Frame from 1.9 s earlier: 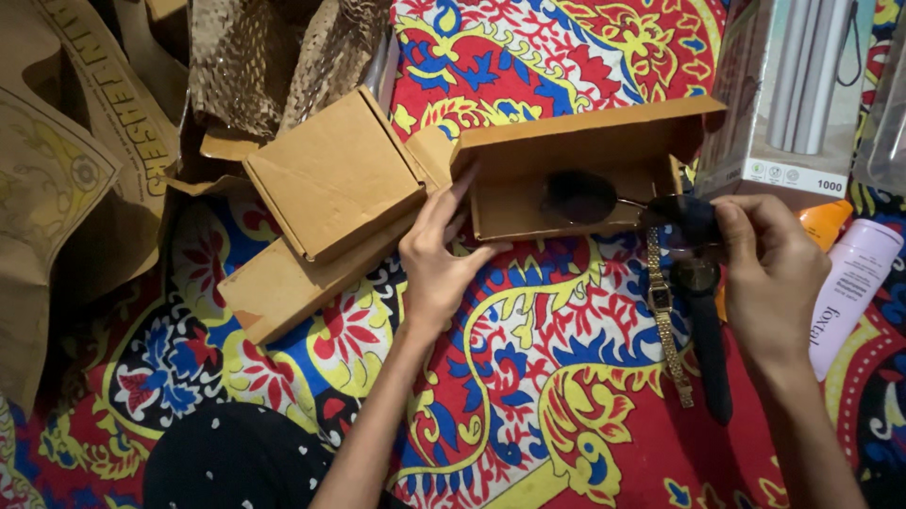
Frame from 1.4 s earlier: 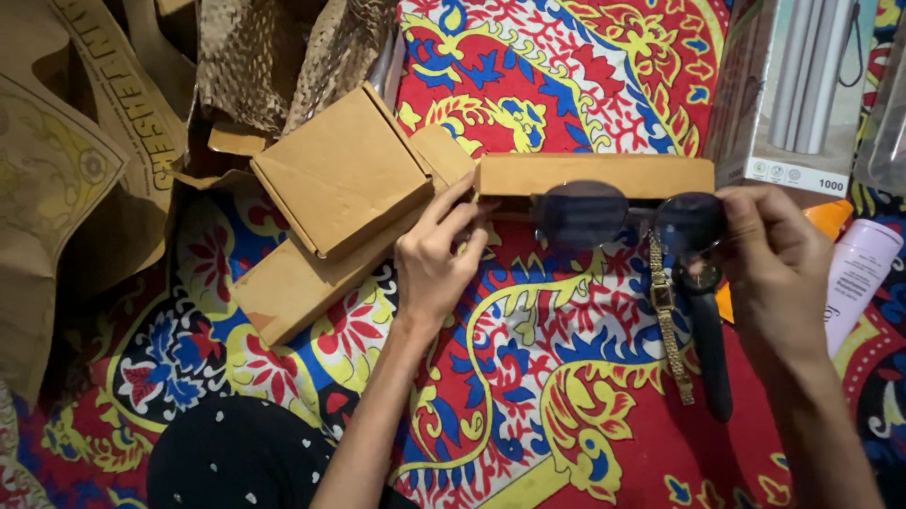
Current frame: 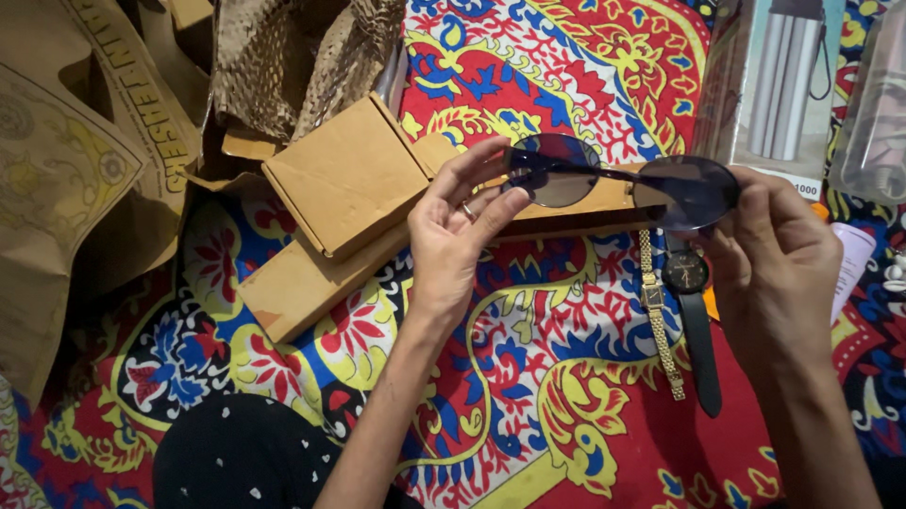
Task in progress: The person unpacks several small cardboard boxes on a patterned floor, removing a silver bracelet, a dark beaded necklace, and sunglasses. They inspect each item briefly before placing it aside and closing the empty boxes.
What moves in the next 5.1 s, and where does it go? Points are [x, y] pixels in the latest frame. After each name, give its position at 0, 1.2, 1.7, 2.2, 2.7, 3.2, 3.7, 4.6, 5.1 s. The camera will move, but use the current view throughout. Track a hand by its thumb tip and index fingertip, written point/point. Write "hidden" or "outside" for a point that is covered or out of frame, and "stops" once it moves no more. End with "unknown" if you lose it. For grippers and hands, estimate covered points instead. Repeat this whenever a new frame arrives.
dark oval sunglasses: [620, 180] [570, 225] [555, 201] [578, 192] [569, 219] [600, 218] [617, 236] [599, 232] [617, 244]
left hand: [517, 198]/[498, 144] [559, 215]/[542, 182] [516, 187]/[510, 155] [507, 201]/[490, 134] [568, 244]/[553, 157] [585, 255]/[578, 208] [565, 287]/[565, 198] [529, 218]/[534, 165] [580, 253]/[578, 195]
right hand: [757, 192]/[720, 182] [592, 265]/[602, 224] [661, 237]/[673, 191] [684, 227]/[702, 205] [641, 231]/[630, 209] [616, 255]/[618, 198] [703, 209]/[673, 202] [611, 262]/[629, 198] [623, 251]/[628, 230]

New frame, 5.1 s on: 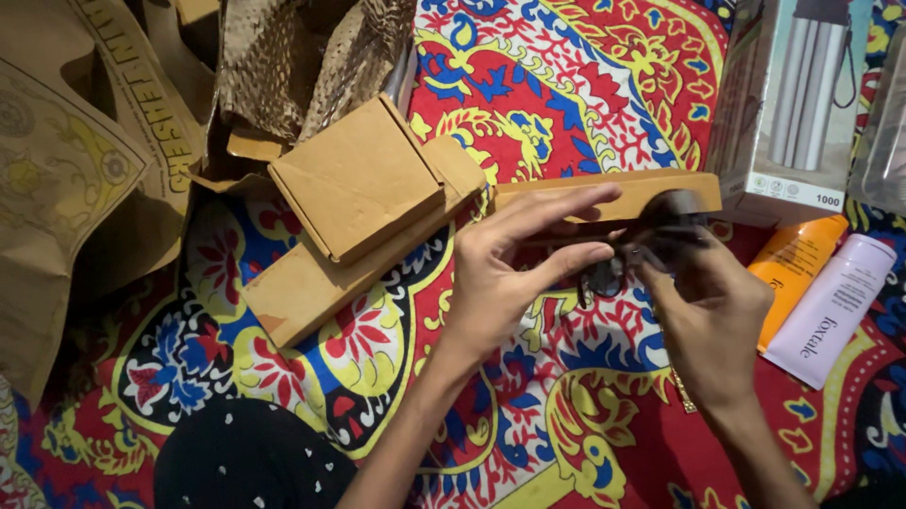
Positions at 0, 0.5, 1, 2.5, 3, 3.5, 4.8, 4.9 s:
dark oval sunglasses: [637, 247] [669, 243] [616, 217] [596, 239] [595, 234] [595, 235] [598, 244] [602, 243]
left hand: [599, 257]/[600, 196] [604, 312]/[614, 234] [557, 247]/[575, 204] [531, 226]/[544, 202] [533, 225]/[543, 199] [529, 223]/[534, 200] [515, 195]/[507, 174] [519, 197]/[510, 169]
right hand: [641, 254]/[647, 233] [673, 241]/[667, 228] [671, 240]/[735, 162] [688, 237]/[691, 226] [717, 222]/[705, 215] [708, 222]/[697, 213] [714, 217]/[705, 210] [724, 213]/[715, 203]

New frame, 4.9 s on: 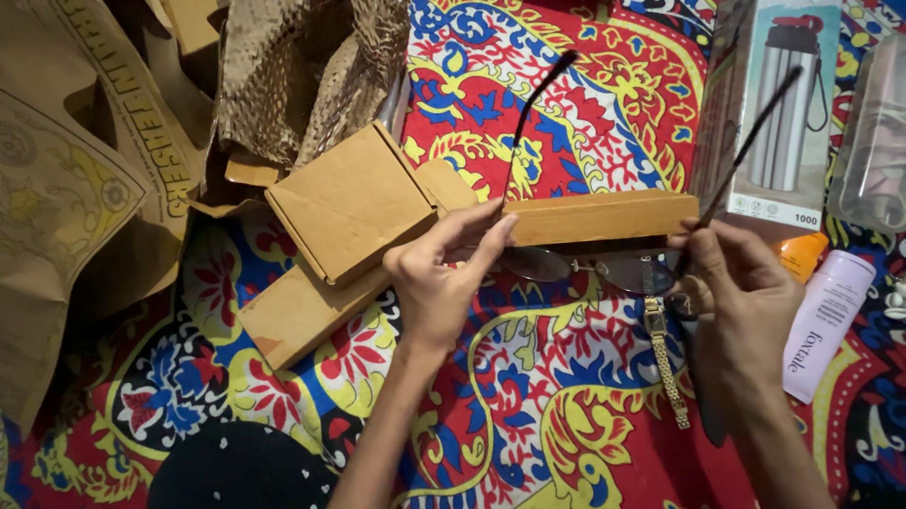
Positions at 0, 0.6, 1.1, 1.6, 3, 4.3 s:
dark oval sunglasses: [586, 263] [600, 258] [610, 222] [612, 216] [579, 227] [579, 234]
left hand: [504, 221]/[496, 195] [491, 209]/[491, 182] [476, 210]/[491, 175] [486, 208]/[494, 176] [489, 218]/[494, 178] [496, 226]/[504, 174]
right hand: [700, 232]/[692, 223] [717, 246]/[712, 219] [734, 233]/[716, 210] [733, 229]/[710, 209] [683, 248]/[690, 218] [679, 250]/[689, 227]

